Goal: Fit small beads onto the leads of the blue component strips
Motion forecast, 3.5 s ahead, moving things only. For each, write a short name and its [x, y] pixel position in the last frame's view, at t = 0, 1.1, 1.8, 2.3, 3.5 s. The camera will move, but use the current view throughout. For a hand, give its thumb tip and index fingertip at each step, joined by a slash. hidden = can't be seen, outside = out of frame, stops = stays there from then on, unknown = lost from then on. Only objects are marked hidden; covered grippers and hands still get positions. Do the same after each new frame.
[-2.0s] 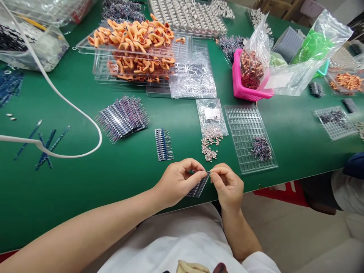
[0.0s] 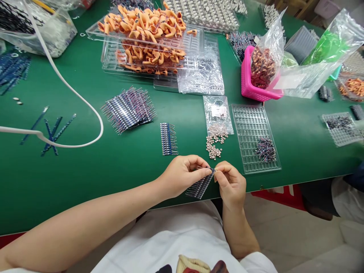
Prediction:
left hand: [213, 172]/[209, 172] [212, 172]/[208, 172] [210, 171]/[208, 174] [210, 171]/[207, 176] [210, 174]/[207, 181]
right hand: [217, 171]/[215, 174] [216, 171]/[216, 173] [215, 172]/[214, 175] [212, 175]/[213, 173] [209, 176]/[210, 177]

